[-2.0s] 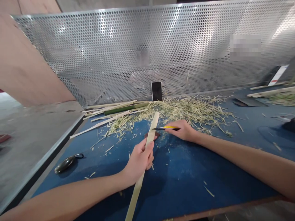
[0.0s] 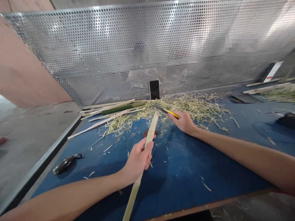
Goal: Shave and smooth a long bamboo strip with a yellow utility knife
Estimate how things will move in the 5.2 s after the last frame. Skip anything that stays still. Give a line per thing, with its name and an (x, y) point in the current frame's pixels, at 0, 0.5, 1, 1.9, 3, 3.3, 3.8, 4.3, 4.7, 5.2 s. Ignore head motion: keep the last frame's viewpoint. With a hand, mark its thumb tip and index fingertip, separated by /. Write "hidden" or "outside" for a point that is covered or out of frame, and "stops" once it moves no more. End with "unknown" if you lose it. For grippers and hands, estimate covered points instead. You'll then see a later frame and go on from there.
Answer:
yellow utility knife: (170, 113) (167, 119) (167, 123) (170, 114) (168, 120) (169, 115) (167, 120) (166, 120) (166, 120) (166, 117)
left hand: (155, 140)/(156, 138) (154, 139)/(156, 142) (155, 139)/(156, 145) (155, 140)/(156, 146) (154, 138)/(154, 143) (155, 139)/(155, 143) (155, 139)/(155, 143) (154, 140)/(156, 144) stops
right hand: (168, 115)/(171, 120) (165, 121)/(166, 124) (164, 124)/(166, 124) (169, 114)/(175, 122) (166, 123)/(167, 123) (167, 117)/(172, 122) (165, 123)/(166, 124) (166, 124)/(163, 122) (166, 124)/(163, 121) (167, 123)/(160, 115)

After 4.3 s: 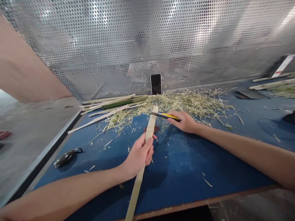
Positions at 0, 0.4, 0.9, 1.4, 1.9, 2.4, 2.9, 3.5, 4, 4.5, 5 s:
yellow utility knife: (167, 115) (167, 116) (167, 113) (168, 118) (168, 118) (171, 112) (171, 110) (169, 117) (168, 113) (169, 114) (170, 110)
right hand: (167, 120)/(164, 118) (167, 120)/(164, 117) (168, 119)/(161, 111) (166, 119)/(169, 123) (167, 119)/(173, 124) (170, 112)/(171, 118) (170, 111)/(172, 118) (167, 118)/(174, 123) (167, 115)/(174, 121) stops

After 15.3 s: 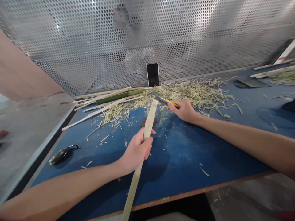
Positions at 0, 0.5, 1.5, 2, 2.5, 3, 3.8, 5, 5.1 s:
yellow utility knife: (169, 103) (165, 108) (168, 102) (168, 108) (166, 111) (166, 108) (166, 110) (167, 106) (167, 106)
right hand: (167, 105)/(172, 112) (165, 108)/(169, 114) (166, 105)/(173, 111) (164, 111)/(173, 115) (163, 113)/(173, 116) (164, 111)/(173, 115) (164, 114)/(172, 116) (165, 109)/(173, 113) (165, 109)/(174, 113)

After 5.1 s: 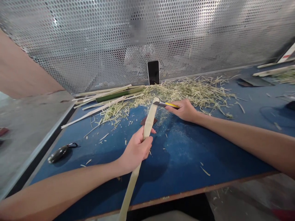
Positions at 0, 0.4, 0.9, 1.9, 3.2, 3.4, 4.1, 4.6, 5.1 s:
yellow utility knife: (167, 104) (167, 105) (167, 105) (167, 105) (166, 105) (166, 104) (168, 103) (166, 111) (167, 102)
right hand: (165, 107)/(174, 112) (165, 108)/(174, 112) (165, 108)/(173, 113) (165, 108)/(173, 113) (164, 109)/(174, 113) (165, 109)/(174, 113) (166, 108)/(175, 112) (164, 114)/(171, 115) (166, 105)/(175, 111)

